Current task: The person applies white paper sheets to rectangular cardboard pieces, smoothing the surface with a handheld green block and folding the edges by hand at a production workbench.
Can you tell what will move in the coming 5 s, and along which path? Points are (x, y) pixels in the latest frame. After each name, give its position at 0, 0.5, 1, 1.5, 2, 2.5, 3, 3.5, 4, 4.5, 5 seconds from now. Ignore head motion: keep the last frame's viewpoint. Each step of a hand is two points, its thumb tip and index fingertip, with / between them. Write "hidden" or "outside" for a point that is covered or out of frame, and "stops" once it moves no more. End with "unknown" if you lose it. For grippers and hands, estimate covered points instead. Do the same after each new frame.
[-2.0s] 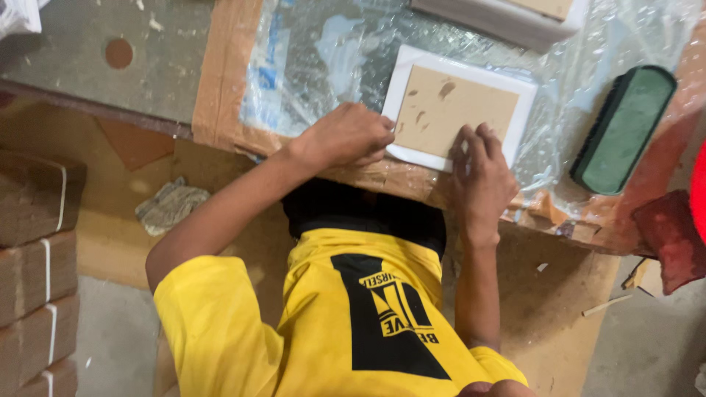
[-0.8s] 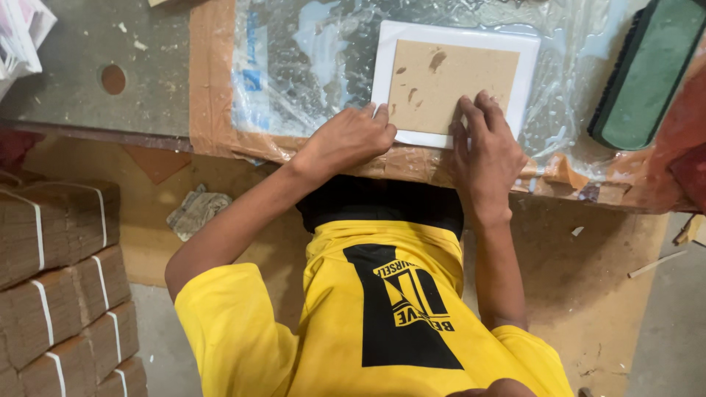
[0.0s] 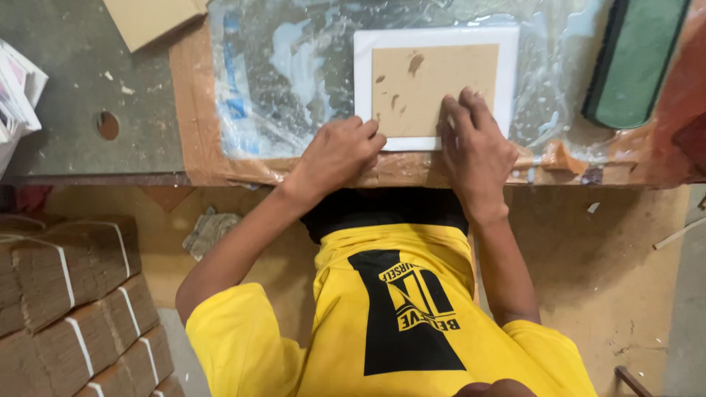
green brush block: (637, 53) (637, 53) (637, 53) (637, 53) (637, 53) (637, 53) (677, 33) (677, 52) (677, 133) (657, 108) (637, 83)
stained cardboard piece backed with white paper: (434, 90) (434, 89) (434, 88) (439, 112) (451, 70) outside outside stops
left hand: (370, 155)/(366, 150) (370, 134)/(367, 129) (378, 113)/(383, 96) (385, 141)/(382, 43) (393, 92)/outside outside (389, 89)/outside (374, 161)/(394, 77) (374, 156)/(395, 71) (372, 157)/(392, 75) (370, 158)/(387, 71)
right hand: (445, 119)/(447, 98) (447, 121)/(451, 98) (464, 122)/(463, 100) (508, 142)/(533, 107) (510, 106)/(554, 27) outside (624, 51)/outside (614, 66)/(683, 51) (608, 140)/(687, 118) unknown

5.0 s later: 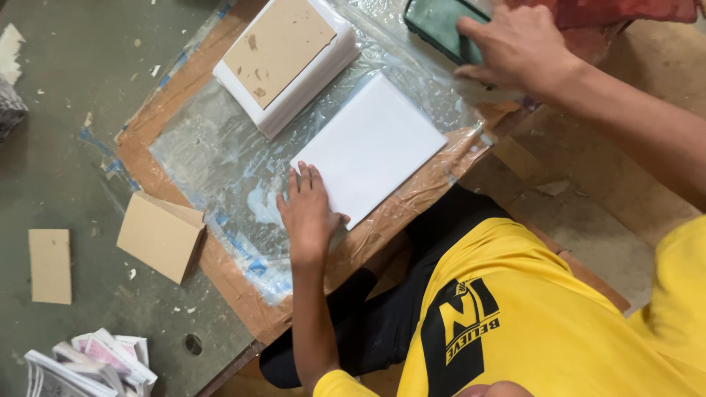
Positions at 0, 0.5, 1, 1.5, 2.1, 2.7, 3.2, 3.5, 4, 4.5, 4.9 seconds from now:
green brush block: (452, 29) (343, 109) (457, 37) outside (508, 20) (390, 33) outside outside outside (414, 5) (409, 15)
right hand: (461, 75)/(470, 30) (367, 125)/(354, 109) (462, 57)/(452, 26) outside (484, 64)/(524, 28) (389, 61)/(413, 16) (518, 27)/outside outside outside (429, 55)/(418, 2) (421, 55)/(414, 19)

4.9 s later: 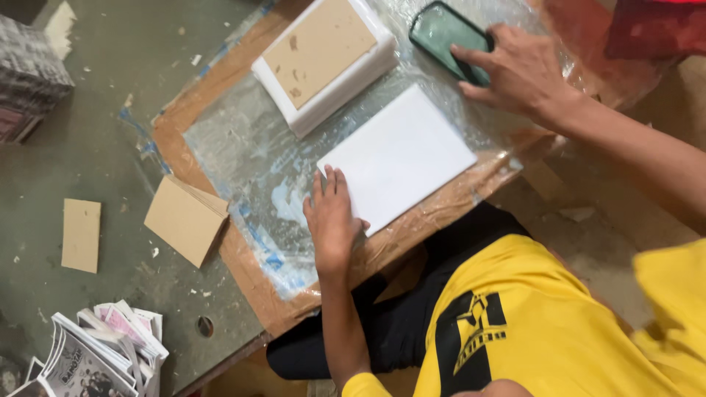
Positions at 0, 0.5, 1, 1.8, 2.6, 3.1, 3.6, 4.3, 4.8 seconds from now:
green brush block: (455, 46) (494, 20) (453, 51) (427, 111) (461, 110) (429, 100) stops
brown cardboard piece: (183, 221) (183, 221) (183, 221) (183, 221) (183, 221) (174, 221) (159, 227) (379, 180) (378, 180)
left hand: (363, 228)/(336, 173) (363, 229)/(334, 173) (358, 228)/(331, 171) (465, 197)/(463, 167) (204, 220)/(167, 232) (206, 219)/(198, 233) (180, 223)/(179, 236) (375, 236)/(372, 204) (374, 237)/(374, 204)
right hand: (459, 84)/(457, 50) (492, 56)/(497, 22) (438, 85)/(455, 46) (431, 138)/(445, 98) (477, 115)/(477, 90) (438, 176)/(424, 160) (431, 198)/(416, 185) (429, 181)/(422, 155) (431, 180)/(415, 156)

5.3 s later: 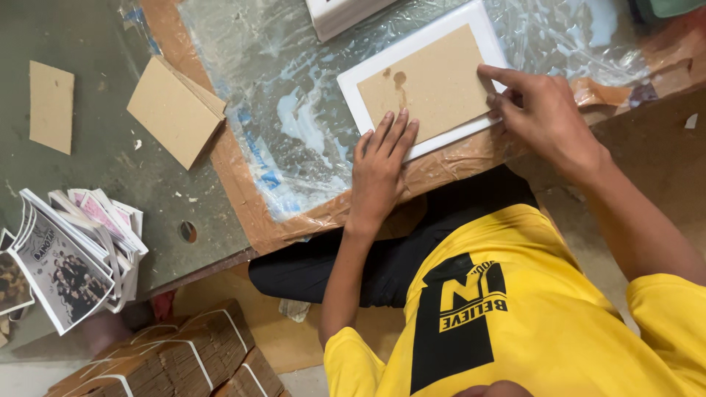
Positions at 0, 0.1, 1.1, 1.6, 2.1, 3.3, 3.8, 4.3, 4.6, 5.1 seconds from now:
brown cardboard piece: (426, 88) (426, 89) (417, 101) (417, 101) (417, 101) (417, 101) (414, 97) (399, 109) (403, 81) outside
white paper sheet: (426, 85) (426, 85) (426, 85) (426, 85) (426, 85) (426, 85) (418, 93) (397, 108) (398, 83) outside
left hand: (399, 160)/(415, 121) (399, 160)/(414, 122) (374, 119)/(336, 93) (365, 113)/(328, 91) (355, 101)/(334, 98) (342, 94)/(335, 96) (390, 142)/(347, 90) (374, 156)/(314, 94) (357, 125)/(294, 46) outside
right hand: (498, 101)/(484, 67) (493, 101)/(484, 68) (436, 125)/(427, 93) (423, 130)/(412, 95) (421, 126)/(401, 97) (421, 128)/(400, 98) (424, 127)/(403, 97) (530, 107)/(523, 82) (583, 105)/(583, 73) (637, 110)/(648, 75)

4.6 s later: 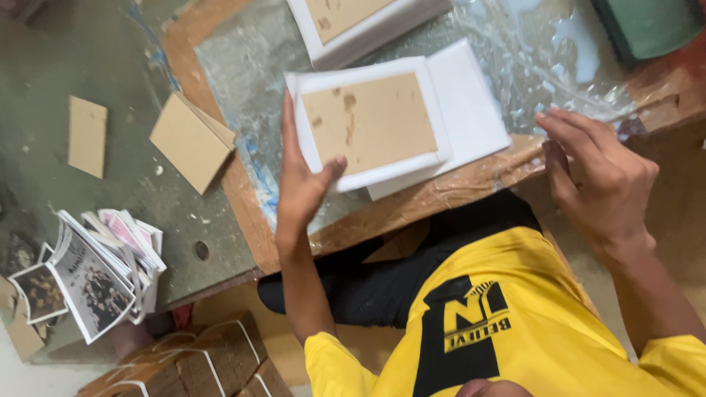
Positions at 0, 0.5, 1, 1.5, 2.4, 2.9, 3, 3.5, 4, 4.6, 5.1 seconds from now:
green brush block: (651, 22) (651, 22) (651, 22) outside (475, 85) (367, 76) (468, 16) (595, 40) stops
brown cardboard piece: (370, 125) outside (335, 31) stops
white paper sheet: (370, 124) outside (347, 33) stops
brown cardboard piece: (190, 143) (190, 143) (190, 143) (190, 143) (190, 143) (190, 143) (190, 143) (198, 132) (396, 171) (407, 134) (408, 131)
left hand: (343, 157)/(281, 91) (320, 29)/outside (295, 36)/(207, 17) (376, 181)/(345, 109) (511, 151)/(520, 113) (455, 192)/(453, 178) (356, 185)/(351, 181) (239, 130)/(227, 139) (369, 211)/(370, 190) (393, 197)/(399, 160) (390, 194)/(399, 157)
right hand: (549, 142)/(543, 113) (600, 148)/(605, 117) (615, 172)/(620, 145) (577, 9)/outside (470, 96)/(473, 64) (355, 115)/(362, 60) (444, 55)/outside (515, 142)/(528, 92) (526, 175)/(511, 138) (474, 143)/(470, 116) (466, 141)/(465, 120)

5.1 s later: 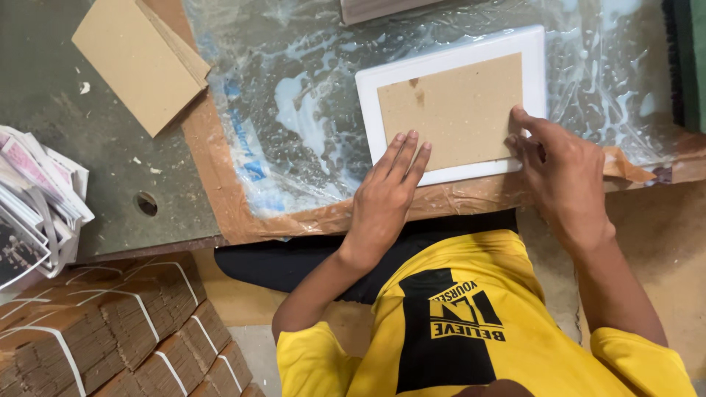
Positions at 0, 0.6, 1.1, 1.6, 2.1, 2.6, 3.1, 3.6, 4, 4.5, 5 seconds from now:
brown cardboard piece: (451, 115) (437, 131) (437, 131) (437, 131) (437, 131) (437, 131) (437, 131) (437, 131) (437, 131) (437, 131) (427, 118)
white paper sheet: (452, 110) (452, 110) (452, 110) (452, 110) (452, 110) (452, 110) (452, 110) (452, 110) (452, 110) (452, 110) (432, 115)
left hand: (402, 180)/(426, 141) (384, 138)/(350, 110) (377, 145)/(343, 120) (371, 196)/(369, 171) (385, 203)/(387, 180) (383, 188)/(387, 172) (380, 190)/(386, 178) (372, 189)/(384, 178) (380, 194)/(384, 185) (383, 174)/(382, 179) (381, 181)/(379, 179)
right hand: (509, 140)/(517, 114) (471, 160)/(459, 134) (455, 160)/(448, 146) (477, 153)/(457, 135) (474, 156)/(458, 141) (479, 151)/(461, 136) (482, 144)/(467, 132) (489, 151)/(467, 133) (475, 154)/(463, 139) (481, 149)/(468, 135) (468, 144)/(459, 129)

